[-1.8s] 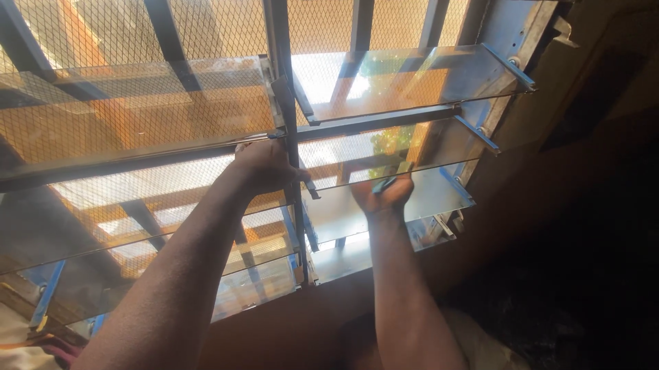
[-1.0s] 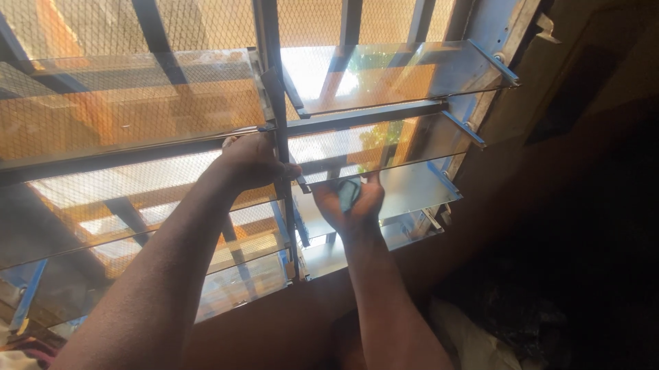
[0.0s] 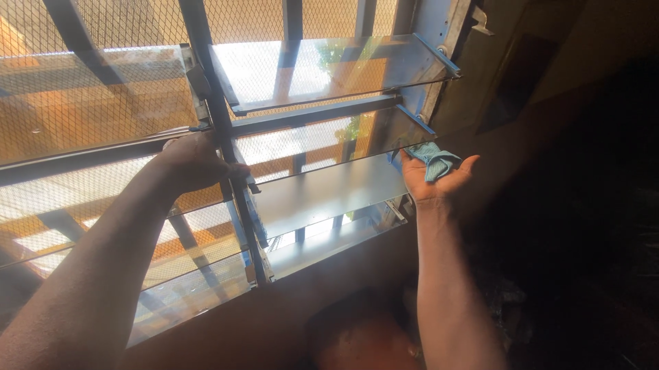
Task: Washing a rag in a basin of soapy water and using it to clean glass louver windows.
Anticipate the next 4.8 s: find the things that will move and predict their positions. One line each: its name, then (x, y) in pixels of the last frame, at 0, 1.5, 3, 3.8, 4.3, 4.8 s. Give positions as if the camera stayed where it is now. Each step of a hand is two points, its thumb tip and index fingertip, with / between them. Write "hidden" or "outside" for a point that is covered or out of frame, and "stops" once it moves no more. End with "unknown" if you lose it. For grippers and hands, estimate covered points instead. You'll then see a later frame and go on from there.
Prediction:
light teal rag: (435, 160) (407, 137) (308, 193) (414, 137) (366, 124) (358, 115)
right hand: (477, 155)/(429, 131) (421, 121)/(408, 101) (308, 165)/(282, 155) (421, 124)/(417, 123) (382, 118)/(378, 104) (367, 124)/(359, 115)

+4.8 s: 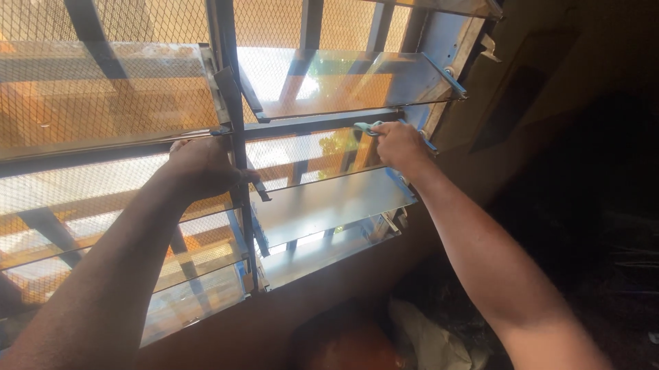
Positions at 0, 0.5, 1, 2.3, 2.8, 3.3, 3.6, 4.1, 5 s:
light teal rag: (370, 128) (388, 126) (385, 120) (393, 131) (390, 121) (391, 123) (389, 129) (390, 123) (336, 146)
right hand: (378, 138)/(370, 129) (398, 133)/(399, 130) (398, 132)/(390, 124) (411, 143)/(402, 136) (402, 134)/(392, 123) (402, 131)/(399, 126) (405, 137)/(394, 126) (401, 131)/(393, 121) (353, 152)/(339, 139)

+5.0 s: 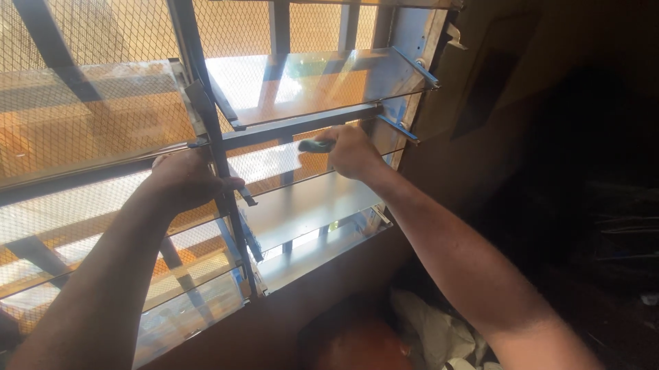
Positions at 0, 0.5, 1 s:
light teal rag: (316, 146) (369, 127) (335, 128)
right hand: (333, 150)/(318, 138) (376, 123)/(372, 113) (337, 137)/(332, 136)

